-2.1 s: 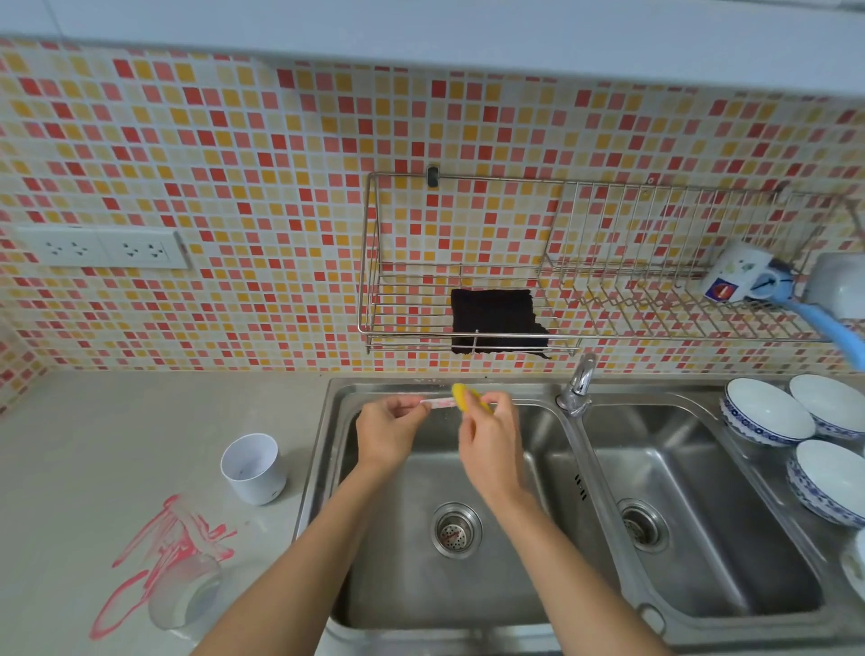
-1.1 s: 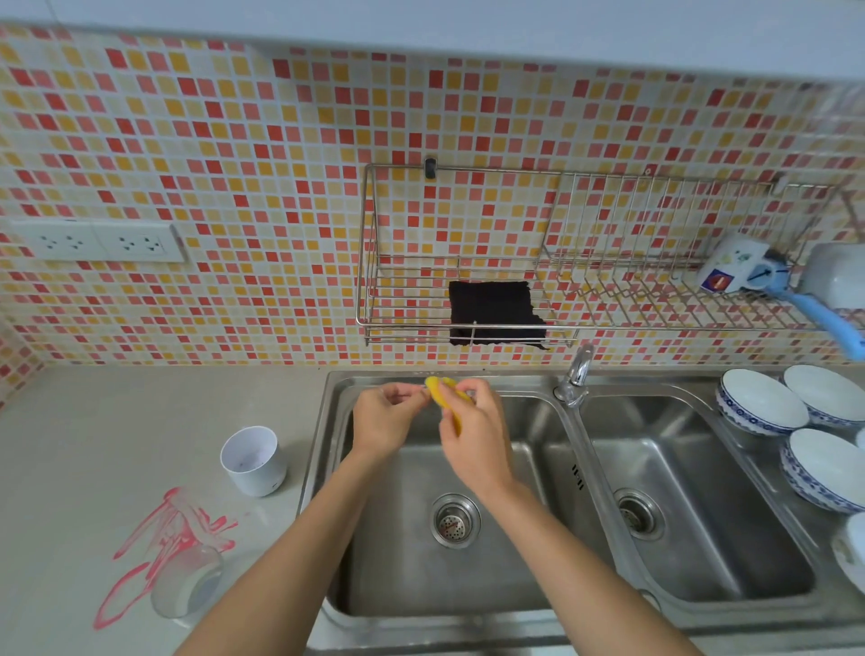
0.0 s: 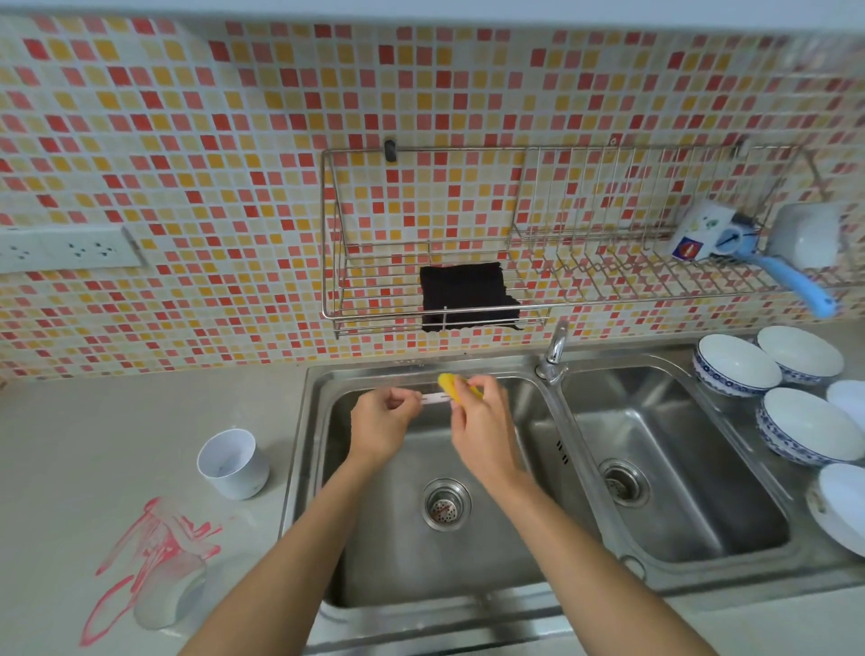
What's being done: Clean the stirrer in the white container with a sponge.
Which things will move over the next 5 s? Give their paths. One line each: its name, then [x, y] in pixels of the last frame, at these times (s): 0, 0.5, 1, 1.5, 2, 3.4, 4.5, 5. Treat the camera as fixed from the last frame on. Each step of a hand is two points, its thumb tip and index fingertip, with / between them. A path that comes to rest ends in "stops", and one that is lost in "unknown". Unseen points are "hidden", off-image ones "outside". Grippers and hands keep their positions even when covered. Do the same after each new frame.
small white stirrer: [432, 398] [484, 387] [528, 379] [549, 382] [553, 392] hidden [437, 452] [411, 445]
yellow sponge: [454, 387] [479, 404] [557, 394] [539, 390] [544, 406] [532, 428] [526, 437] [480, 414]
left hand: [416, 397]/[424, 402] [464, 399]/[469, 405] [508, 380]/[510, 380] [546, 377]/[536, 364] [551, 382]/[543, 374] [427, 426]/[422, 423] [447, 449]/[443, 445] [417, 446]/[416, 440]
right hand: [456, 407]/[451, 378] [485, 420]/[483, 387] [564, 398]/[570, 372] [544, 393]/[552, 359] [550, 404]/[554, 368] [537, 406]/[525, 405] [535, 434]/[525, 427] [492, 421]/[475, 407]

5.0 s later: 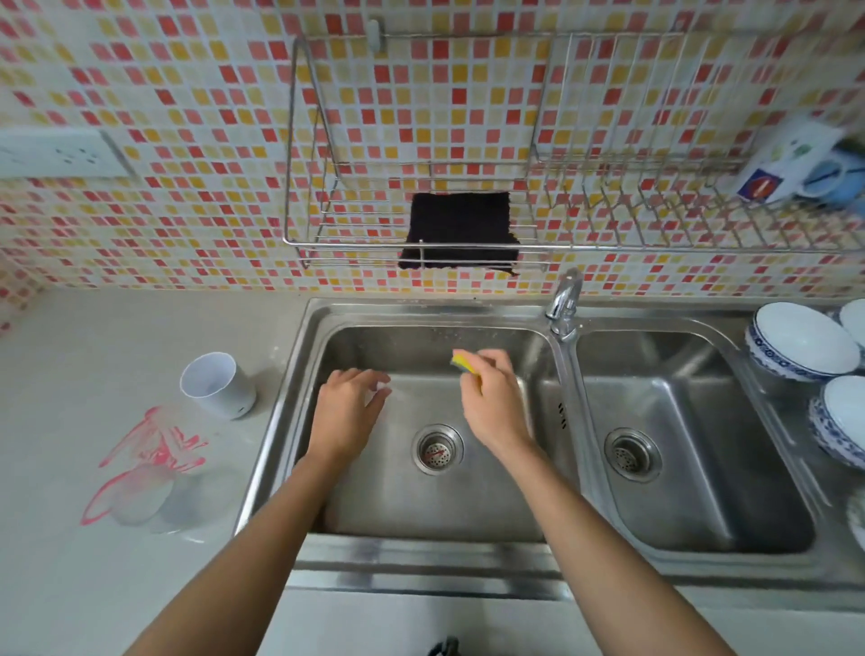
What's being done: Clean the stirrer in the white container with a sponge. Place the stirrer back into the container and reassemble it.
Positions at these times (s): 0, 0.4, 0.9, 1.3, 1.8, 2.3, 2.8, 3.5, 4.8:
small white stirrer: [380, 388] [263, 342] [165, 359] [182, 380] [190, 371] [191, 374] hidden hidden hidden
yellow sponge: [465, 364] [358, 193] [349, 220] [358, 230] stops
white container body: [219, 385] [219, 385] [219, 385] [219, 385] [212, 382] [211, 381] [206, 379] [137, 474] [132, 481]
clear plastic cup: [149, 498] [149, 498] [149, 498] [149, 498] [149, 498] [149, 498] [149, 498] [158, 489] [182, 509]
left hand: [386, 390]/[386, 383] [248, 333]/[250, 325] [159, 352]/[163, 347] [175, 367]/[183, 361] [182, 362]/[188, 358] [185, 360]/[194, 354] [121, 399]/[153, 358] [163, 514]/[169, 463] [184, 520]/[178, 462]
right hand: [468, 373]/[454, 355] [330, 177]/[341, 162] [299, 202]/[309, 202] [195, 401]/[253, 339] [184, 409]/[217, 357] [188, 405]/[220, 359] [191, 411]/[227, 358] [152, 506]/[151, 437] [117, 488]/[151, 442]

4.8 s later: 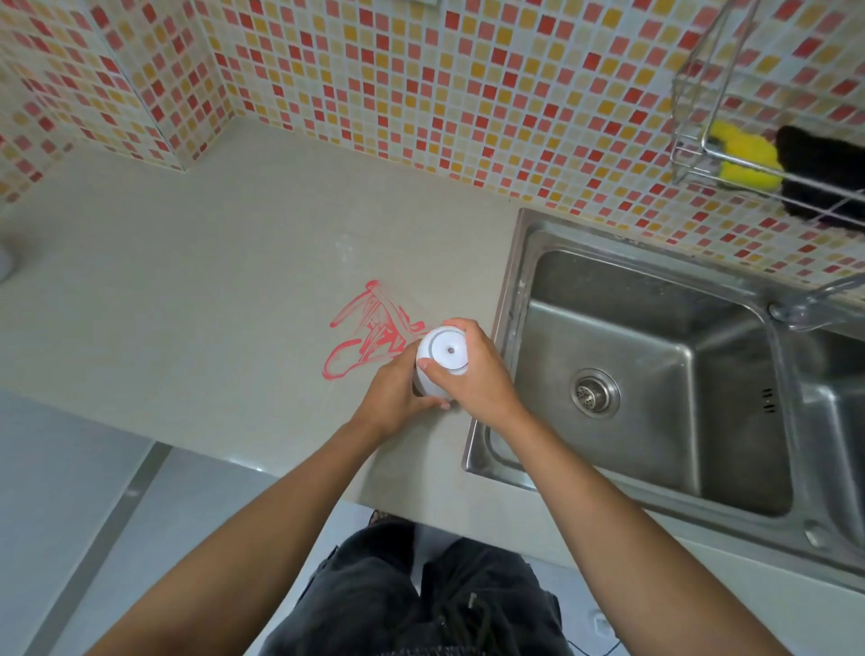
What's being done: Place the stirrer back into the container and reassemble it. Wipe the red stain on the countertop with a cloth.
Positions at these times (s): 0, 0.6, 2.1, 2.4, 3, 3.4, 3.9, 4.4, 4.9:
white container body: [442, 358] [471, 359] [471, 359] [471, 359] [444, 358] [311, 260] [263, 255] [270, 254] [283, 145]
black cloth: [823, 177] [823, 177] outside [632, 341] [484, 415] [377, 411] [368, 390] [400, 316] [401, 266]
left hand: [453, 406]/[437, 348] [460, 297]/[441, 230] [722, 228]/[731, 129] [517, 336]/[473, 278] [457, 399]/[439, 335] [344, 303]/[304, 251] [302, 294]/[255, 240] [305, 290]/[258, 246] [325, 186]/[275, 133]
right hand: [421, 361]/[444, 324] [616, 300]/[665, 254] outside [656, 331]/[650, 299] [465, 428]/[478, 401] [327, 439]/[345, 393] [337, 402]/[338, 369] [368, 311]/[377, 284] [368, 256]/[382, 235]

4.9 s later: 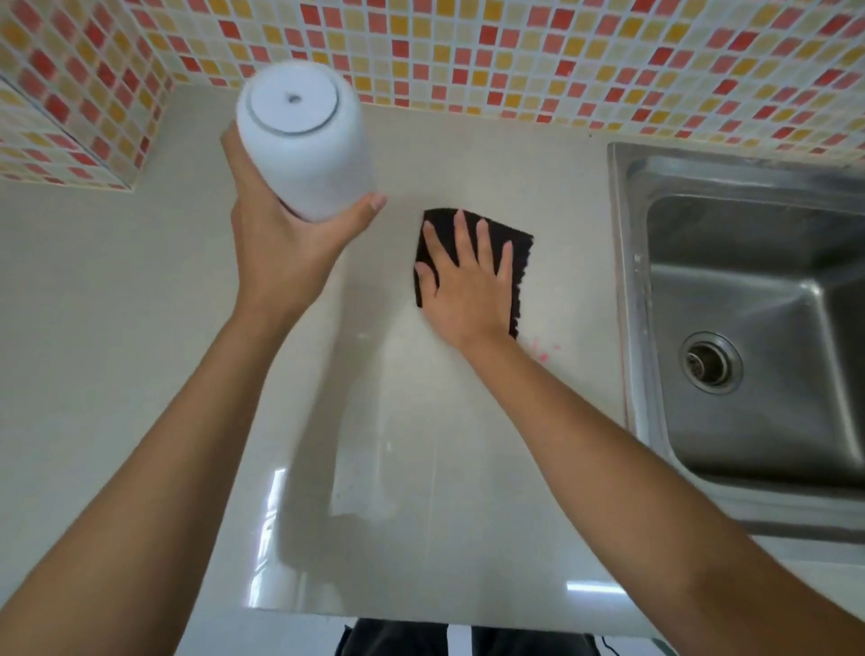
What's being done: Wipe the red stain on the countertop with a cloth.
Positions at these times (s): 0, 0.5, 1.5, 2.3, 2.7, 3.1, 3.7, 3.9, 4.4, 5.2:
white container body: [305, 139] [299, 142] [346, 119] [331, 117] [256, 113] [315, 66] [413, 138] [408, 179] [364, 150] [326, 179]
black cloth: [472, 268] [490, 202] [477, 412] [476, 212] [471, 225] [577, 252] [475, 425] [550, 254] [564, 383] [446, 411]
left hand: [379, 193]/[270, 113] [368, 193]/[264, 142] [397, 185]/[300, 101] [385, 186]/[284, 107] [339, 189]/[233, 100] [382, 140]/[276, 63] [447, 194]/[356, 120] [436, 228]/[352, 159] [404, 196]/[303, 126] [392, 221]/[287, 149]
right hand: [427, 266]/[436, 229] [447, 196]/[459, 165] [430, 444]/[430, 384] [435, 220]/[441, 182] [428, 222]/[448, 186] [535, 254]/[548, 221] [444, 462]/[433, 407] [509, 260]/[517, 222] [512, 403]/[519, 348] [400, 433]/[407, 377]

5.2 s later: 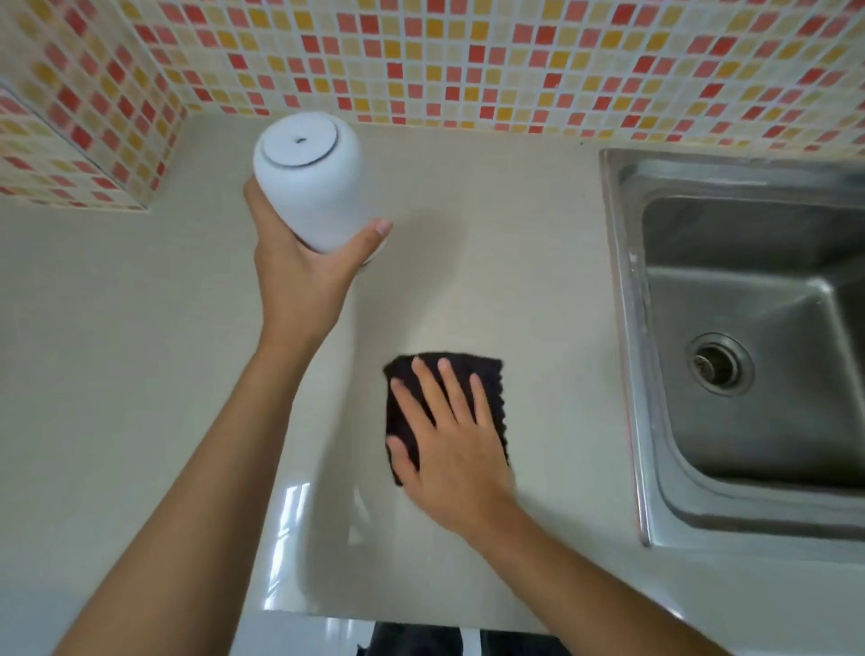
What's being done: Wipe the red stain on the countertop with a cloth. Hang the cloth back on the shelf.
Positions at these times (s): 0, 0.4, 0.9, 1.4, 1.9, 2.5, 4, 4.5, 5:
white container body: [314, 180] [292, 196] [347, 159] [346, 167] [393, 190] [475, 251] [473, 272] stops
black cloth: [445, 411] [558, 273] [582, 338] [437, 256] [512, 319] [579, 349] [724, 357] outside outside
left hand: [383, 224]/[285, 161] [360, 236]/[263, 179] [412, 206]/[310, 132] [410, 213]/[313, 137] [447, 229]/[359, 160] [517, 289]/[454, 220] [707, 311]/[693, 313] outside outside
right hand: [400, 433]/[406, 378] [514, 265]/[538, 235] [534, 350]/[545, 309] [396, 278]/[398, 240] [470, 335]/[479, 289] [533, 358]/[549, 316] [813, 326]/[801, 316] outside outside

